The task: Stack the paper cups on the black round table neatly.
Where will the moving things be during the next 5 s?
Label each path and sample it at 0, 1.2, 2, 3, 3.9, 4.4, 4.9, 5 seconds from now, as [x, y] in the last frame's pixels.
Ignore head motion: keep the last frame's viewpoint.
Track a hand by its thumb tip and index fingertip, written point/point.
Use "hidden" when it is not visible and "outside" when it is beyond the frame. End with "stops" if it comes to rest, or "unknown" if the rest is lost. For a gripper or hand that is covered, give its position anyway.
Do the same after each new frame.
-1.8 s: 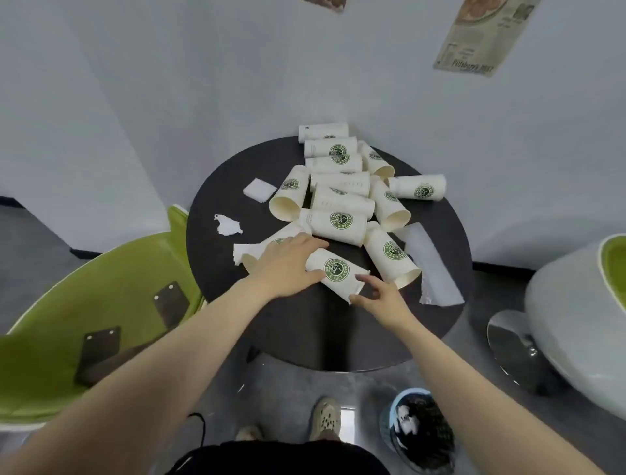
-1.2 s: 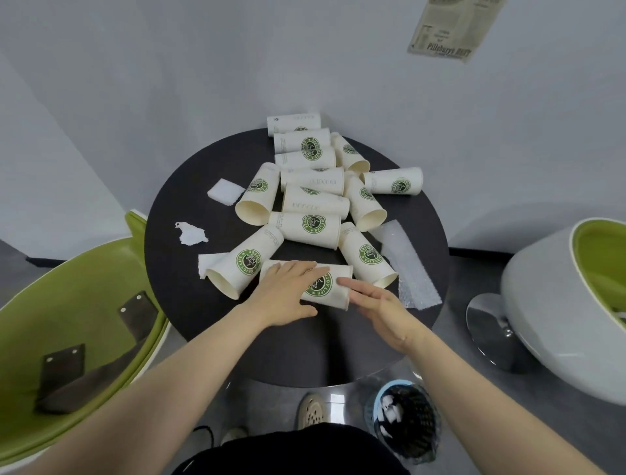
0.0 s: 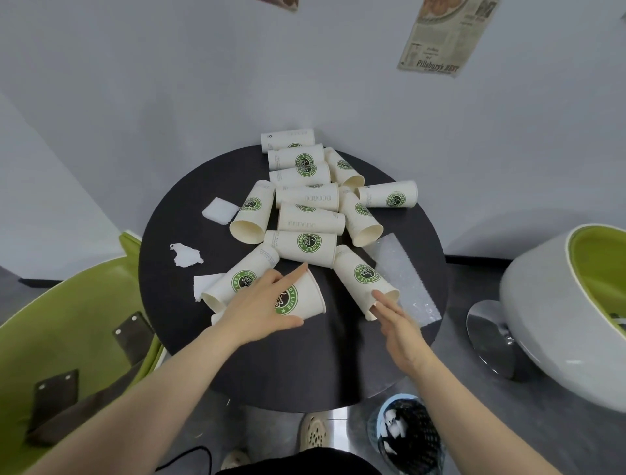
white paper cup with green logo: [276, 302] [212, 349] [116, 359] [176, 325] [209, 304] [234, 309] [227, 306] [226, 304]
white paper cup with green logo: [364, 280] [258, 337] hidden hidden hidden hidden hidden hidden
white paper cup with green logo: [241, 276] [241, 276] [239, 280] [282, 269] [283, 267] hidden hidden hidden
left hand: [304, 315]/[305, 258] [255, 362]/[256, 290] [166, 351]/[144, 288] [221, 332]/[212, 265] [255, 311]/[242, 246] [270, 308]/[268, 247] [262, 303]/[254, 243] [261, 302]/[251, 242]
right hand: [373, 306]/[369, 292] [275, 330]/[258, 323] [212, 345]/[211, 312] [293, 277]/[299, 277] [299, 274]/[291, 251] [301, 275]/[304, 252] [321, 271]/[320, 252] [322, 270]/[319, 251]

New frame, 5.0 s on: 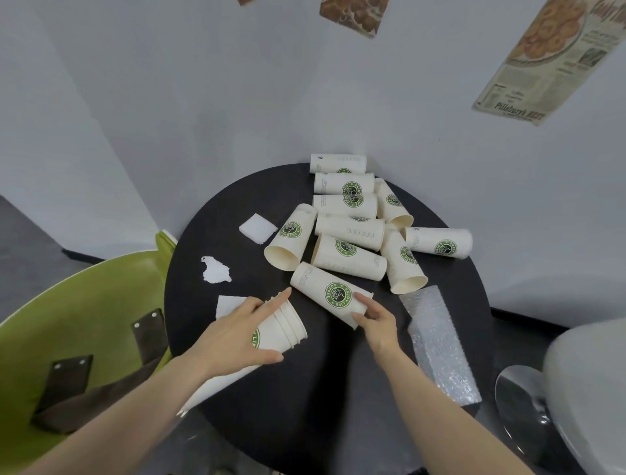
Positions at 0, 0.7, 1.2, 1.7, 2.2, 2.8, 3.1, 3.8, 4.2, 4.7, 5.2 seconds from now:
white paper cup with green logo: [247, 350] [259, 339] [274, 342] [280, 331] [237, 341] [221, 344] [238, 330] [250, 321] [264, 321] [282, 306] [294, 302]
white paper cup with green logo: [333, 294] [361, 307] [337, 325] hidden hidden hidden hidden hidden hidden hidden hidden
white paper cup with green logo: [350, 258] [350, 258] [350, 258] [352, 289] [350, 309] [342, 344] [341, 312] [351, 289] [335, 295] hidden hidden
left hand: [285, 352]/[286, 284] [301, 344]/[308, 276] [324, 352]/[330, 282] [333, 328]/[328, 265] [282, 336]/[270, 271] [271, 342]/[262, 274] [287, 333]/[284, 264] [312, 331]/[317, 259] [324, 330]/[330, 257] [332, 311]/[329, 243] [341, 305]/[339, 241]
right hand: [354, 319]/[354, 295] [404, 301]/[400, 278] [331, 317]/[328, 296] [384, 298]/[384, 278] [321, 312]/[306, 288] [336, 300]/[330, 297] [368, 271]/[357, 265] [380, 274]/[377, 259] [338, 291]/[334, 274] [403, 285]/[407, 268] [406, 283]/[408, 270]

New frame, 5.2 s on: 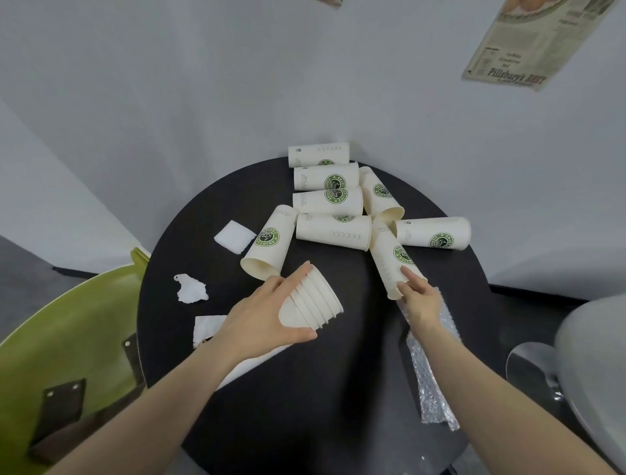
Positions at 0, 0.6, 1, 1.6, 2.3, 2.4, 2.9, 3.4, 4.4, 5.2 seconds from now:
white paper cup with green logo: [262, 333] [262, 346] [242, 347] [227, 372] [210, 372] [204, 367] [205, 362] [213, 355] [194, 363] [129, 375]
white paper cup with green logo: [396, 261] [424, 276] [381, 302] [327, 326] hidden hidden hidden hidden hidden hidden
white paper cup with green logo: [335, 230] [335, 230] [335, 230] [335, 230] [335, 230] [322, 266] [331, 273] [349, 283] [278, 320] hidden
left hand: [318, 329]/[309, 257] [324, 345]/[322, 271] [304, 342]/[300, 265] [299, 381]/[302, 296] [277, 360]/[266, 280] [271, 352]/[257, 275] [272, 345]/[256, 271] [278, 346]/[266, 270] [271, 364]/[265, 278] [205, 344]/[170, 272]
right hand: [398, 286]/[399, 270] [449, 310]/[453, 288] [439, 309]/[430, 287] [342, 318]/[325, 303] [351, 296]/[354, 269] [352, 289]/[352, 264] [363, 283]/[360, 265] [399, 280]/[397, 260] [286, 309]/[278, 287] [252, 273]/[262, 250]

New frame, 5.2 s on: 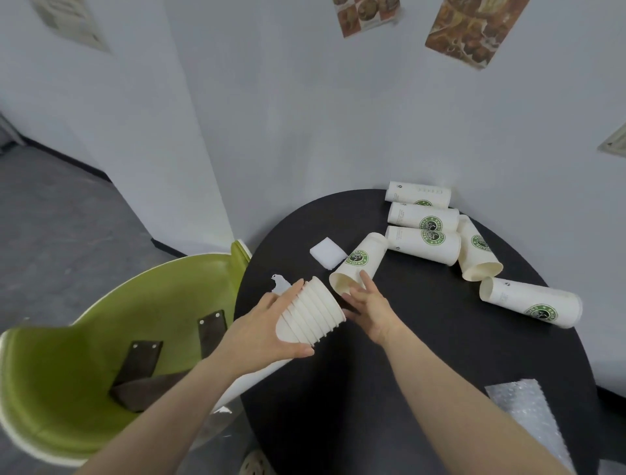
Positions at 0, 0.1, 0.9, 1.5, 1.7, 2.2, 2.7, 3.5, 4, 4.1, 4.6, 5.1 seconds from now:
white paper cup with green logo: [254, 353] [254, 350] [297, 348] [291, 351] [298, 356] [340, 355] [378, 354] [397, 340] [393, 335] [390, 334] [383, 336] [380, 331]
white paper cup with green logo: [359, 263] [360, 261] [417, 296] [442, 327] [437, 346] [442, 338] [465, 330] hidden hidden hidden hidden hidden
white paper cup with green logo: [532, 303] [532, 303] [532, 303] [532, 303] [532, 303] [532, 303] [532, 303] [529, 302] [522, 313] [511, 311] [483, 310] [452, 306]
left hand: [316, 345]/[301, 274] [314, 344]/[300, 272] [355, 354]/[353, 280] [353, 364]/[358, 287] [359, 379]/[372, 299] [402, 385]/[416, 302] [442, 369]/[434, 299] [453, 347]/[441, 287] [450, 344]/[443, 285] [447, 344]/[441, 285] [440, 344]/[432, 285] [442, 339]/[426, 276]
right hand: [349, 292]/[358, 272] [351, 289]/[361, 272] [440, 318]/[444, 296] [500, 343]/[500, 315] [483, 352]/[478, 324] [445, 342]/[438, 316] [461, 336]/[453, 311] [548, 319]/[553, 301] [557, 320]/[559, 304] [549, 317]/[548, 301] [508, 307]/[500, 287] [451, 303]/[443, 285]

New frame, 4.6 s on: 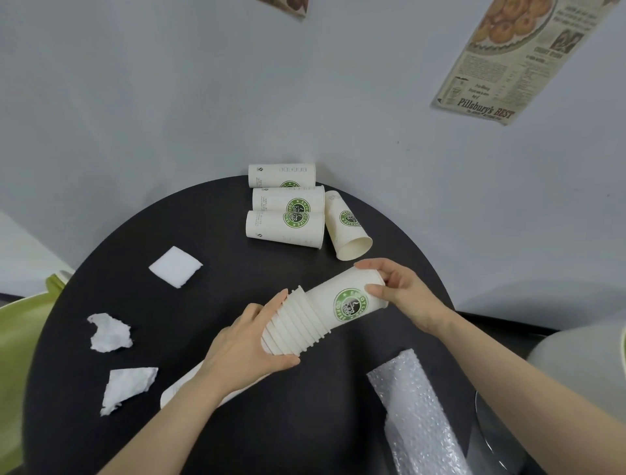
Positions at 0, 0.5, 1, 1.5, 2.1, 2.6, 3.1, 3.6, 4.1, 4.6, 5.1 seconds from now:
white paper cup with green logo: [227, 368] [224, 362] [219, 358] [219, 364] [211, 373] [207, 366] [197, 371] stops
white paper cup with green logo: [344, 299] [310, 304] hidden hidden hidden hidden hidden hidden hidden hidden hidden
white paper cup with green logo: [347, 225] [347, 225] [345, 224] [362, 232] [348, 273] [313, 289] hidden hidden hidden hidden hidden
white paper cup with green logo: [286, 228] [286, 228] [286, 228] [286, 228] [286, 228] [286, 228] [286, 228] [291, 236] [339, 260] [327, 279] [305, 284]
left hand: [300, 354]/[284, 284] [302, 347]/[277, 275] [298, 332]/[268, 269] [299, 340]/[272, 275] [291, 344]/[264, 278] [287, 344]/[259, 277] [277, 337]/[253, 282] [279, 337]/[257, 283] [279, 338]/[258, 285] [280, 337]/[255, 283] [280, 335]/[252, 281]
right hand: [367, 289]/[357, 268] [306, 301]/[296, 281] [346, 243]/[351, 227] [372, 245]/[380, 230] [384, 262]/[379, 248] [311, 285]/[297, 264] [314, 250]/[323, 224] [317, 242]/[316, 224] [369, 250]/[366, 236] [346, 269]/[338, 256] [307, 281]/[298, 267]

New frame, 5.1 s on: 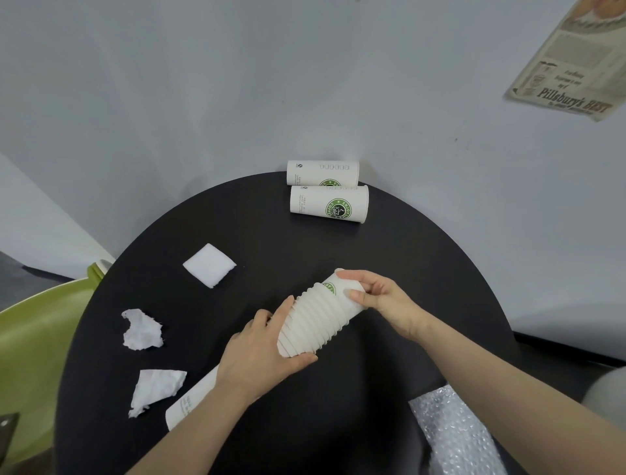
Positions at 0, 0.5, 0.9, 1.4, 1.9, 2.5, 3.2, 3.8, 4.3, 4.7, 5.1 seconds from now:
white paper cup with green logo: [227, 382] [237, 368] [250, 348] [254, 343] [250, 347] [225, 365] [220, 370] [223, 354] [223, 349] stops
white paper cup with green logo: [330, 203] [330, 203] [330, 203] [330, 204] [361, 223] [361, 255] [324, 275] hidden hidden hidden hidden
white paper cup with green logo: [323, 173] [323, 173] [323, 173] [323, 173] [323, 173] [323, 173] [323, 173] [323, 173] [323, 175] [322, 180] [324, 197]
left hand: [316, 352]/[288, 288] [324, 342]/[297, 279] [322, 305]/[291, 255] [323, 306]/[294, 253] [324, 305]/[293, 256] [307, 320]/[275, 261] [308, 328]/[273, 266] [304, 306]/[273, 253] stops
right hand: [348, 293]/[338, 276] [331, 294]/[322, 278] [363, 226]/[366, 204] [361, 218]/[358, 199] [397, 225]/[394, 206] [391, 242]/[381, 223] [323, 279]/[311, 261] [343, 217]/[341, 195] [346, 192]/[343, 169] [342, 197]/[341, 179] [355, 197]/[351, 178]

